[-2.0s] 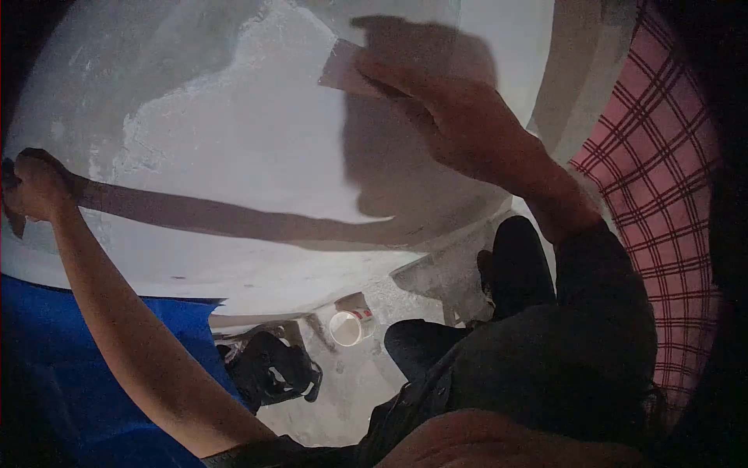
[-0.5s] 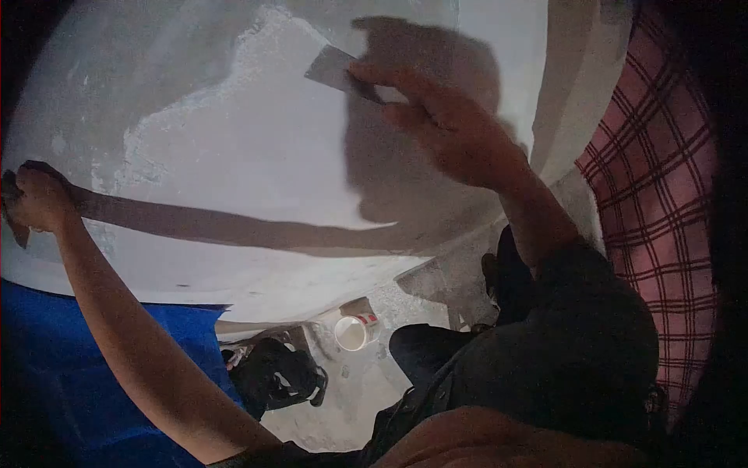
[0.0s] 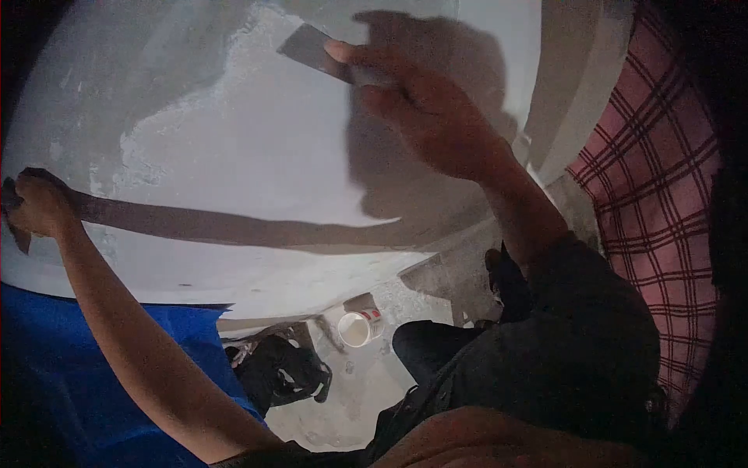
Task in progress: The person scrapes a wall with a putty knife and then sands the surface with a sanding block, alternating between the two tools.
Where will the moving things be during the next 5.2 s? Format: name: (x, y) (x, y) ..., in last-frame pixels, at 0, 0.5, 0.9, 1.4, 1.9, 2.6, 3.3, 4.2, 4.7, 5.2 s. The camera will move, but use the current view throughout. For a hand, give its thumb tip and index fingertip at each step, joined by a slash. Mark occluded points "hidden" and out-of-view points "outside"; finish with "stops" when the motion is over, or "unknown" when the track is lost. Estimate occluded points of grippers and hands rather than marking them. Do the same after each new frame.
flat metal scraper blade: (313, 50) (316, 75) (294, 63) (287, 79) (268, 68) (273, 75) (268, 99) (306, 109) (311, 103) (297, 94)
dark-handled putty knife: (16, 219) (17, 225) (17, 226) (21, 228) (21, 226) (23, 228) (27, 238) (24, 238) (21, 234) (20, 231)
left hand: (23, 178)/(29, 188) (24, 180)/(26, 192) (23, 181)/(26, 186) (28, 187)/(27, 198) (32, 188)/(33, 194) (28, 189)/(33, 197) (36, 206)/(36, 209) (29, 209)/(25, 212) (27, 200)/(26, 211) (28, 195)/(27, 200)
right hand: (366, 97)/(341, 56) (359, 114)/(333, 72) (346, 105)/(322, 65) (332, 120)/(308, 81) (317, 110)/(296, 69) (316, 115)/(297, 76) (305, 138)/(288, 109) (345, 154)/(326, 104) (353, 150)/(329, 100) (349, 143)/(315, 92)

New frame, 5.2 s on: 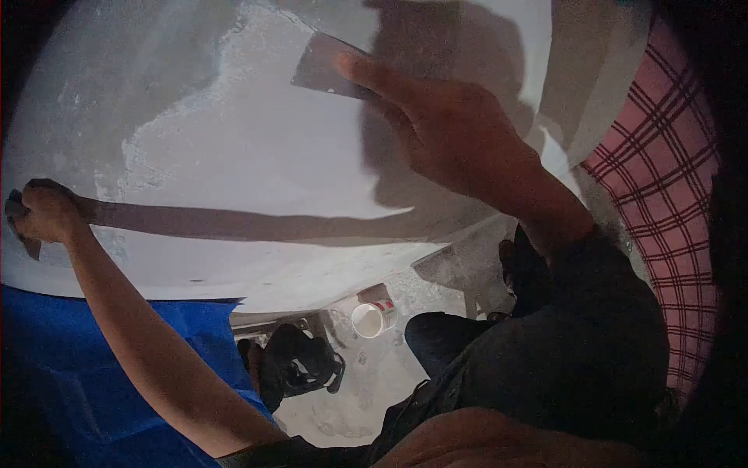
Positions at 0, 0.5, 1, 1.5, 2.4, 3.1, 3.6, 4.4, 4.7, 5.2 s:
flat metal scraper blade: (328, 67) (329, 69) (300, 63) (280, 75) (306, 85) (320, 91) (362, 93) (265, 97) (336, 129) (269, 83)
left hand: (31, 188)/(29, 194) (33, 186)/(33, 200) (35, 188)/(37, 199) (36, 200)/(38, 208) (39, 201)/(37, 202) (35, 202)/(30, 211) (36, 201)/(33, 216) (31, 193)/(29, 200) (29, 197)/(29, 199) (33, 199)/(30, 199)
right hand: (382, 120)/(349, 64) (373, 113)/(352, 67) (349, 108)/(325, 58) (335, 118)/(313, 74) (355, 130)/(335, 88) (373, 142)/(337, 93) (403, 140)/(382, 94) (324, 131)/(289, 77) (380, 173)/(351, 128) (337, 126)/(299, 80)

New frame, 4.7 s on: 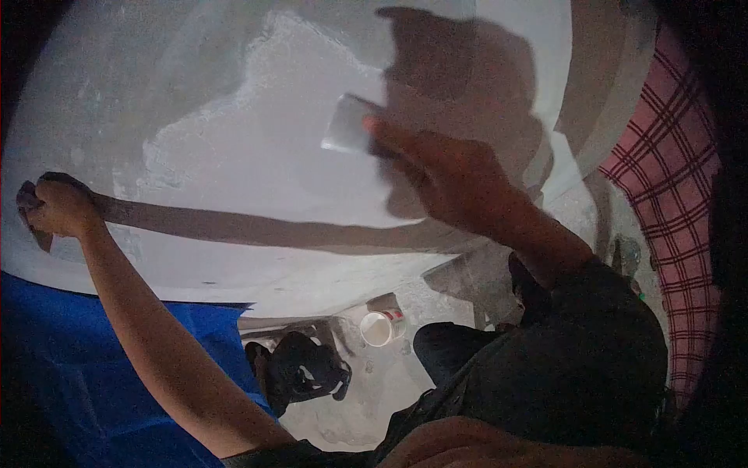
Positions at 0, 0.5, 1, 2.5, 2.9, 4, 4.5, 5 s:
flat metal scraper blade: (355, 126) (294, 76) (327, 3) (294, 7) outside outside (301, 4) (295, 28)
left hand: (41, 182)/(40, 185) (44, 184)/(41, 184) (43, 181)/(39, 186) (43, 181)/(37, 190) (39, 182)/(34, 193) (39, 183)/(28, 204) (43, 176)/(34, 191) (51, 172)/(39, 188)
right hand: (398, 171)/(371, 125) (359, 120)/(324, 74) (401, 33)/outside (398, 15)/outside (312, 5)/(445, 8) outside (415, 13)/outside (390, 9)/(307, 6)

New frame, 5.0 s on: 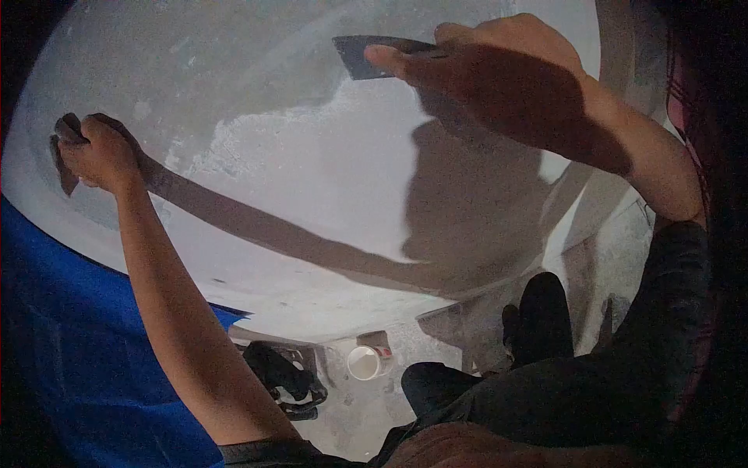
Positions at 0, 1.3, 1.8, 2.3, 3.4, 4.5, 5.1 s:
flat metal scraper blade: (376, 57) (390, 65) (399, 56) (379, 48) (413, 40) (376, 96) (364, 100)
dark-handled putty knife: (64, 156) (69, 152) (68, 152) (58, 157) (49, 158) (57, 158) (60, 157)
left hand: (90, 117)/(71, 129) (94, 119)/(72, 133) (95, 116)/(72, 134) (84, 119)/(62, 135) (70, 120)/(53, 136) (79, 121)/(62, 132) (85, 121)/(65, 137)
right hand: (457, 61)/(392, 41) (454, 86)/(397, 67) (458, 79)/(406, 53) (436, 78)/(387, 50) (458, 77)/(428, 48) (430, 136)/(401, 96) (409, 142)/(378, 95)

